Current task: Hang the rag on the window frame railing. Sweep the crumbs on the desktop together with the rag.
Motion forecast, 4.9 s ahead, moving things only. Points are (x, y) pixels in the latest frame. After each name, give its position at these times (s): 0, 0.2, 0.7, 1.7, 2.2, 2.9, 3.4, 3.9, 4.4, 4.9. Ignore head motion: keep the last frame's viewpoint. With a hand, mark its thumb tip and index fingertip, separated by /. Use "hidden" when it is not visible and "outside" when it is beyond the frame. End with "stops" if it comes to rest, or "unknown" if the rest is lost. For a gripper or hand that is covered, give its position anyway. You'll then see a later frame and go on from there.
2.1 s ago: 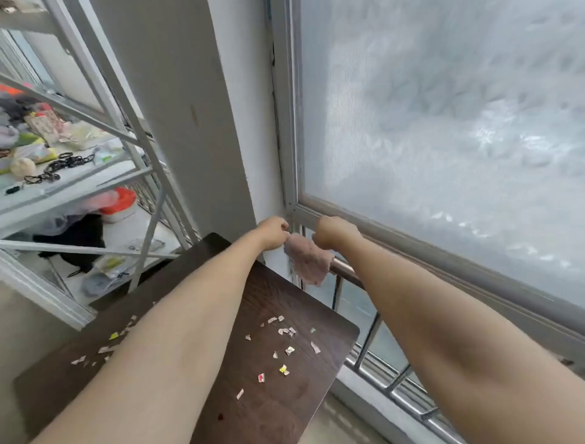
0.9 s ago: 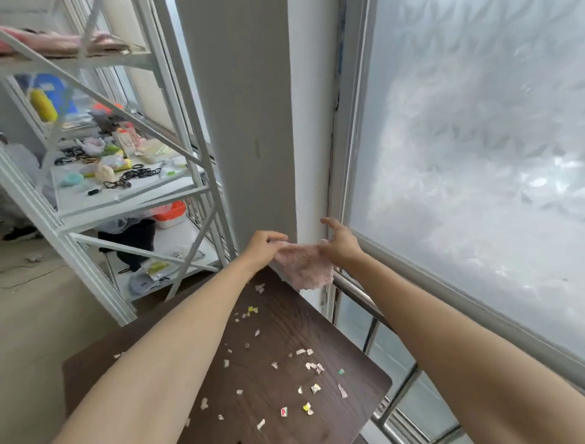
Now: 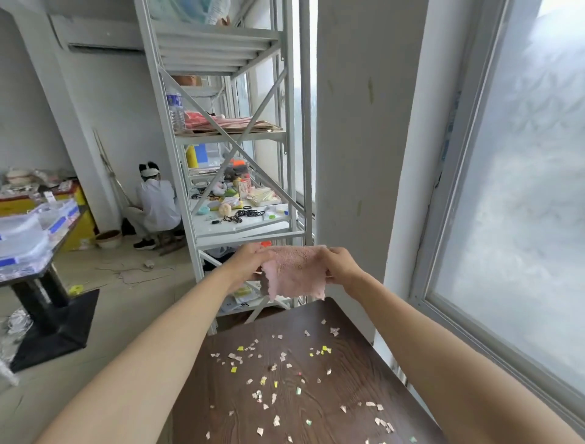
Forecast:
pink rag: (295, 272) (290, 272) (297, 277) (304, 296) (320, 320) (331, 319) (294, 338) (300, 313) (254, 362) (314, 312)
paper crumbs: (279, 377) (279, 377) (279, 377) (279, 377) (279, 377) (279, 377) (278, 365) (274, 360) (257, 380) (258, 380)
left hand: (277, 254)/(276, 256) (272, 253)/(275, 258) (292, 271)/(278, 256) (292, 310)/(298, 282) (294, 328)/(290, 316) (229, 365)/(230, 353) (223, 379)/(214, 370) (218, 380)/(208, 368) stops
right hand: (322, 251)/(314, 262) (309, 248)/(308, 267) (304, 269)/(307, 267) (291, 295)/(299, 301) (320, 319)/(319, 319) (338, 324)/(338, 319) (305, 344)/(300, 339) (308, 320)/(305, 319) (268, 367)/(256, 358) (322, 323)/(318, 317)

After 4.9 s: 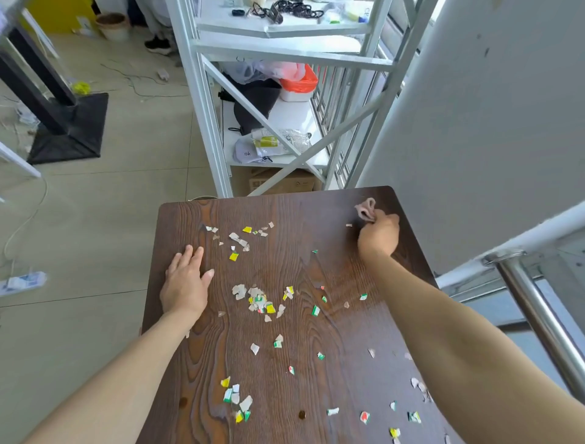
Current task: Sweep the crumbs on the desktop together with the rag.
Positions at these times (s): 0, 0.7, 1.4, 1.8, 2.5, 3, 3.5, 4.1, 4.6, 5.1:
pink rag: (367, 211) (256, 240) (217, 295) (233, 209) (208, 351) (213, 305) (190, 281) (309, 256) (243, 341) (361, 291)
paper crumbs: (261, 300) (254, 302) (248, 314) (252, 310) (268, 312) (243, 343) (243, 344) (250, 340) (239, 355) (245, 351)
left hand: (209, 267)/(198, 246) (206, 269)/(197, 249) (187, 278)/(185, 255) (171, 287)/(172, 267) (167, 291)/(171, 268) (166, 290)/(170, 267) (162, 292)/(170, 266) (204, 286)/(205, 263) (230, 282)/(235, 261) (232, 283)/(235, 263)
right hand: (373, 230)/(369, 219) (275, 254)/(262, 248) (237, 289)/(223, 288) (242, 217)/(236, 218) (214, 336)/(209, 343) (229, 304)/(220, 298) (206, 284)/(198, 282) (320, 262)/(316, 265) (260, 337)/(248, 330) (373, 307)/(367, 293)

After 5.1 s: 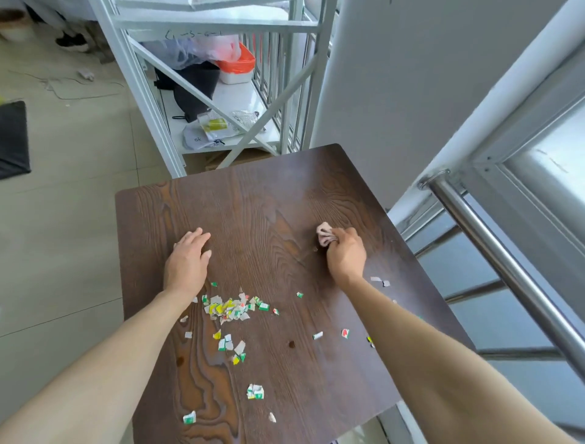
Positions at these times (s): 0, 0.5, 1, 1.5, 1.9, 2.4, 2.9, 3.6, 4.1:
pink rag: (325, 234) (290, 258) (335, 276) (397, 281) (327, 300) (423, 310) (316, 325) (323, 285) (259, 295)
paper crumbs: (231, 309) (233, 311) (265, 310) (332, 316) (282, 312) (237, 310) (238, 315) (243, 314) (230, 320)
left hand: (205, 250)/(205, 232) (225, 249)/(221, 236) (300, 257)/(307, 244) (300, 261)/(308, 245) (301, 261)/(308, 243) (328, 275)/(341, 267) (318, 275)/(339, 268) (183, 273)/(200, 248) (176, 277)/(196, 256)
right hand: (338, 244)/(331, 236) (304, 261)/(296, 261) (349, 285)/(339, 273) (412, 288)/(401, 283) (341, 307)/(329, 295) (437, 318)/(425, 306) (332, 332)/(319, 333) (331, 302)/(329, 283) (274, 304)/(267, 303)

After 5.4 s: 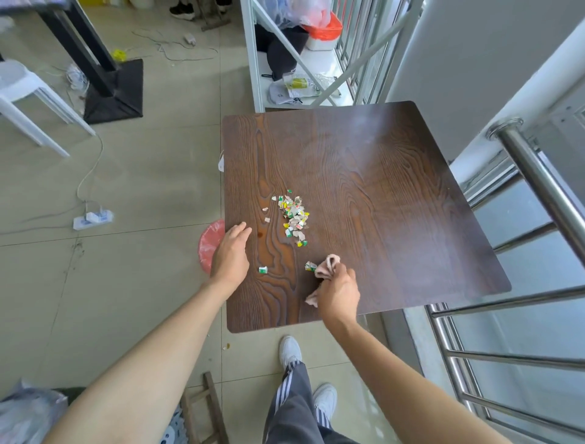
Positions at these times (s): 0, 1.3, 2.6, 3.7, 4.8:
pink rag: (324, 273) (262, 239) (276, 189) (248, 173) (248, 173)
paper crumbs: (293, 218) (281, 208) (259, 186) (251, 185) (230, 179)
left hand: (233, 247)/(245, 224) (232, 263)/(234, 241) (256, 258)/(246, 232) (261, 258)/(247, 231) (266, 255)/(252, 223)
right hand: (336, 283)/(332, 274) (268, 240)/(277, 239) (283, 190)/(284, 183) (259, 165)/(247, 167) (257, 183)/(254, 167)

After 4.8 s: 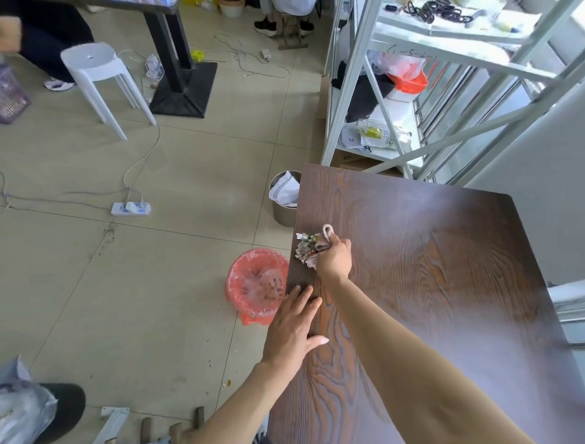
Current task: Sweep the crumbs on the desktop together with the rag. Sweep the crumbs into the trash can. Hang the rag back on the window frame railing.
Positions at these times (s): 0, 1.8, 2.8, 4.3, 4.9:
pink rag: (322, 240) (267, 225) (320, 242) outside outside
paper crumbs: (307, 249) (264, 283) hidden hidden hidden
left hand: (326, 346)/(318, 302) (322, 342)/(313, 288) (308, 262)/(325, 266) outside outside
right hand: (331, 255)/(329, 233) (272, 228)/(278, 221) (338, 238)/(335, 252) outside outside

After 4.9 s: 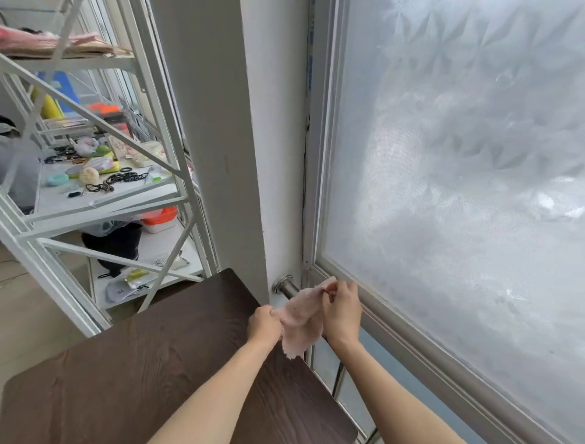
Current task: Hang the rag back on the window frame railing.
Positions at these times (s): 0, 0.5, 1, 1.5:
pink rag: (302, 320) (321, 304) (312, 310) (300, 310)
left hand: (273, 317)/(280, 322) (304, 318)/(321, 305) (296, 312)/(312, 292) (288, 323)/(299, 298)
right hand: (329, 294)/(328, 289) (328, 321)/(330, 315) (325, 330)/(322, 319) (306, 325)/(302, 310)

